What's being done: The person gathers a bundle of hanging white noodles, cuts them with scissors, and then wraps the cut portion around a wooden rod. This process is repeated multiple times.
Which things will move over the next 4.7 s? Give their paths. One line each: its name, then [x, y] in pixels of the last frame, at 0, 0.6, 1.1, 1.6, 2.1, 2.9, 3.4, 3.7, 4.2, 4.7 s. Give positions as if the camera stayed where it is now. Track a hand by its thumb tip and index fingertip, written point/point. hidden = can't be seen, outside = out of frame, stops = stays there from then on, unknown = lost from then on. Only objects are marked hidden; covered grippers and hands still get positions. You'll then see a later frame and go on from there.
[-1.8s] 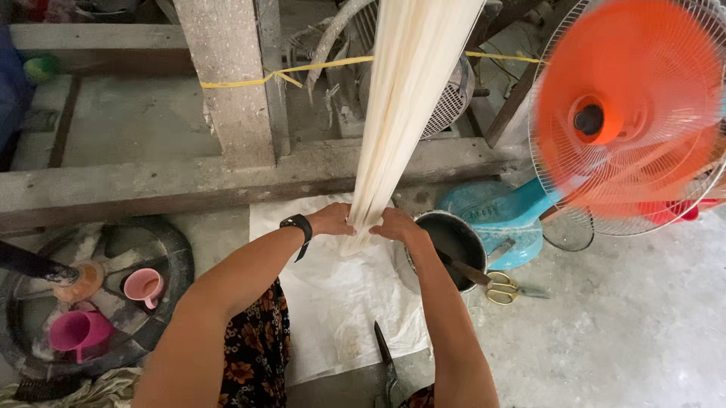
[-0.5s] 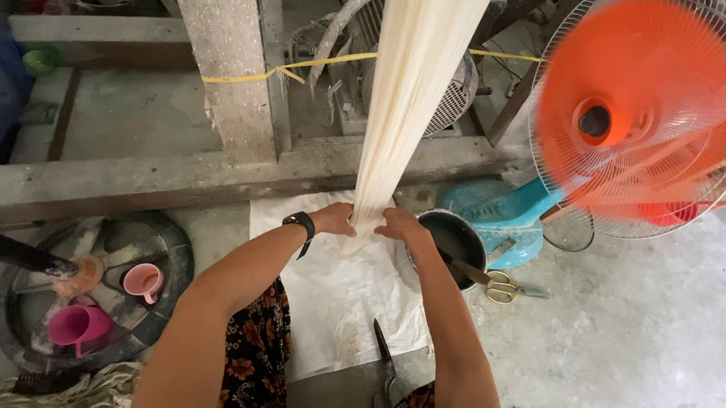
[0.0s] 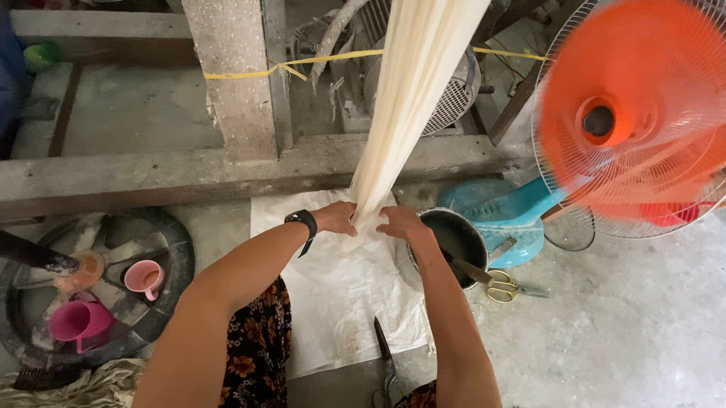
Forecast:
bundle of white noodles: [402, 113] [399, 116] [399, 119] [393, 123] [397, 125] [390, 128] [370, 149] [390, 150] [413, 182] [396, 194]
left hand: [356, 237]/[359, 221] [355, 239]/[359, 224] [357, 240]/[355, 225] [358, 242]/[356, 227] [359, 241]/[356, 228] [359, 242]/[352, 230] [334, 94]/[347, 86] [388, 100]/[407, 138] [400, 249]/[422, 206] [428, 151]/[421, 157]
right hand: [377, 228]/[380, 215] [375, 228]/[379, 214] [377, 229]/[379, 215] [377, 230]/[379, 217] [379, 231]/[381, 218] [379, 232]/[380, 218] [402, 248]/[404, 246] [404, 330]/[403, 314] [391, 383]/[398, 380] [402, 380]/[401, 377]

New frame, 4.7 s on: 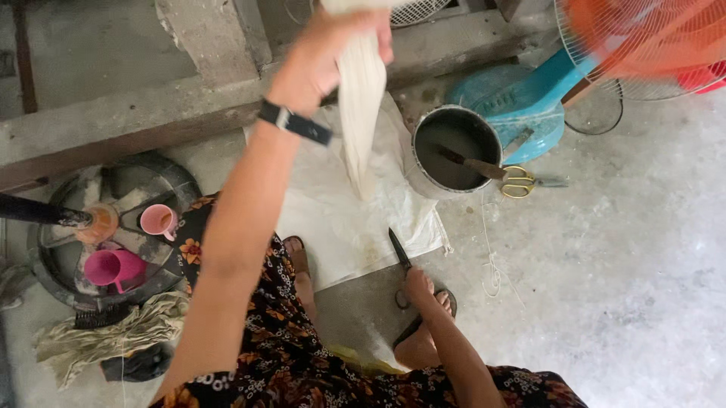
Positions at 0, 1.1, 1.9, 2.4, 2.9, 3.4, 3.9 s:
bundle of white noodles: [361, 85] [336, 64] [321, 90] [327, 103] [312, 121] [315, 124] [328, 127]
large black scissors: [405, 264] [395, 196] [368, 120] [266, 81] [268, 80] [269, 85] [315, 103]
left hand: [388, 20]/[384, 32] [360, 92]/[363, 81] [349, 112]/[341, 112] [357, 128]/[349, 135] [341, 129]/[321, 144] [340, 132]/[316, 146] [348, 145]/[321, 156]
right hand: [412, 280]/[412, 278] [412, 233]/[425, 232] [437, 183]/[463, 139] [388, 166]/[417, 97] [383, 153]/[414, 108] [378, 163]/[412, 117] [412, 159]/[429, 143]

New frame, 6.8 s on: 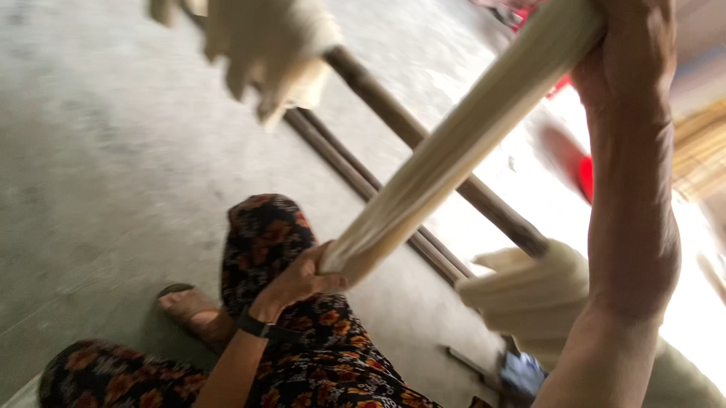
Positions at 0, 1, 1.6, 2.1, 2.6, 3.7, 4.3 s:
bundle of white noodles: [459, 147] [576, 223] [499, 261] [489, 262] [489, 262] hidden hidden
left hand: [347, 283]/[354, 258] [442, 284]/[459, 278] [447, 277]/[447, 265] [390, 253]/[391, 235] outside unknown
right hand: outside [705, 121]/[682, 127] [493, 231]/[484, 214] [491, 187]/[486, 174] [105, 180]/[72, 154] outside outside

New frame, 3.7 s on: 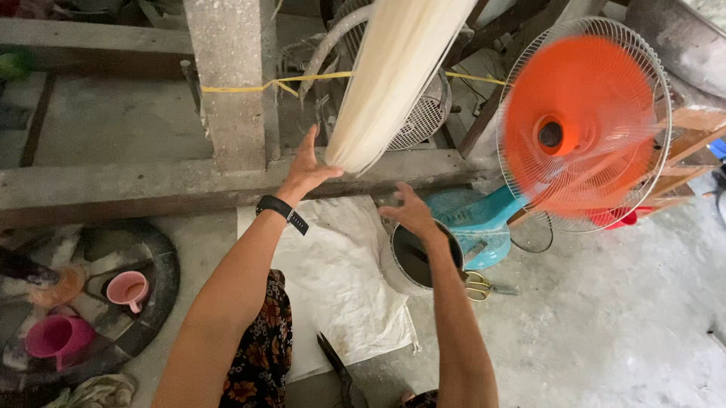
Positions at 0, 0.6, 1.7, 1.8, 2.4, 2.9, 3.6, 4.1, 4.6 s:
bundle of white noodles: [391, 79] [405, 105] [394, 103] [395, 106] [389, 113] [386, 115] [385, 119] stops
left hand: [345, 169]/[315, 127] [359, 200]/[362, 186] [352, 211]/[353, 195] [353, 214]/[353, 195] [350, 217]/[348, 204] [349, 216]/[348, 204] [346, 221]/[342, 211] [347, 224]/[342, 211] [345, 225]/[349, 209]
right hand: [373, 208]/[397, 183] [358, 204]/[360, 201] [359, 210]/[363, 209] [360, 212]/[364, 212] [357, 216]/[363, 219] [355, 214]/[367, 220] [355, 219]/[364, 222] stops

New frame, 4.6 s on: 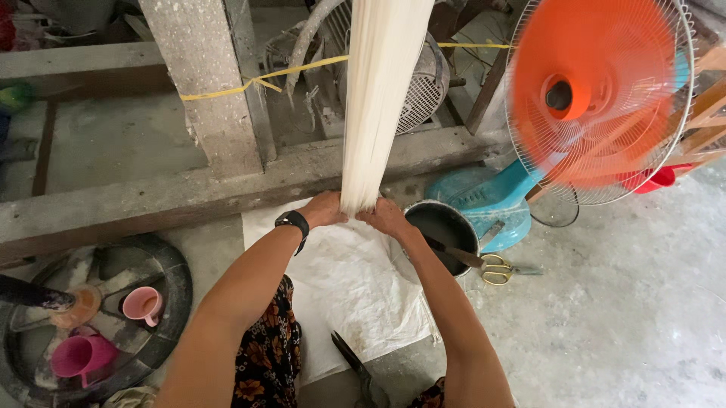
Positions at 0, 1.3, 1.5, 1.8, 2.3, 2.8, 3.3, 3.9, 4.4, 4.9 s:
left hand: [349, 220]/[352, 203] [348, 226]/[344, 211] [348, 229]/[344, 214] [349, 230]/[345, 217] [346, 233]/[341, 224] [344, 237]/[340, 226] [342, 238]/[339, 229] [343, 240]/[339, 232] [344, 243]/[339, 234] [349, 245]/[342, 231]
right hand: [356, 216]/[365, 217] [354, 223]/[357, 217] [355, 224]/[357, 216] [354, 223]/[356, 219] [351, 226]/[357, 225] [352, 230]/[357, 226] [352, 231]/[357, 230] [349, 235]/[361, 234] stops

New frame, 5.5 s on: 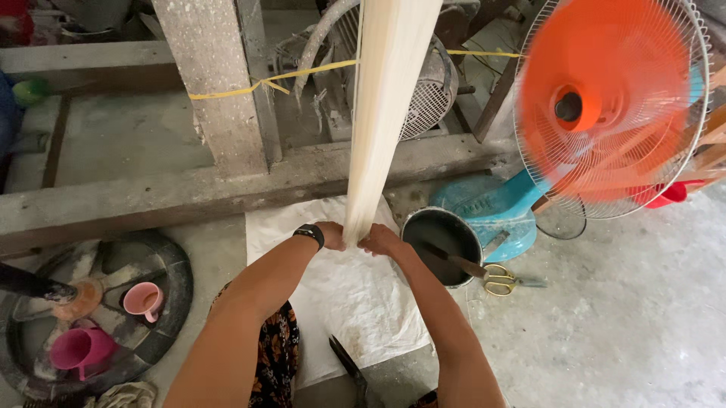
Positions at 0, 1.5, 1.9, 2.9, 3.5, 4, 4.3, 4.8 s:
bundle of white noodles: [382, 119] [392, 147] [389, 164] [390, 169] [412, 171] [412, 150] stops
large black scissors: [357, 375] [357, 375] [357, 375] [436, 312] [462, 265] stops
left hand: [347, 250]/[340, 245] [364, 123]/[401, 133] [356, 118]/[425, 145] [420, 170]/[412, 173] [443, 177]/[444, 163] [440, 164]/[430, 162] [436, 164]/[429, 156] [435, 159]/[428, 157]
right hand: [355, 246]/[361, 247] [376, 282]/[379, 266] [395, 370]/[397, 363] [460, 326]/[465, 314] [457, 289]/[465, 295] [464, 290]/[469, 288] [456, 296]/[470, 275] [468, 296]/[468, 280]

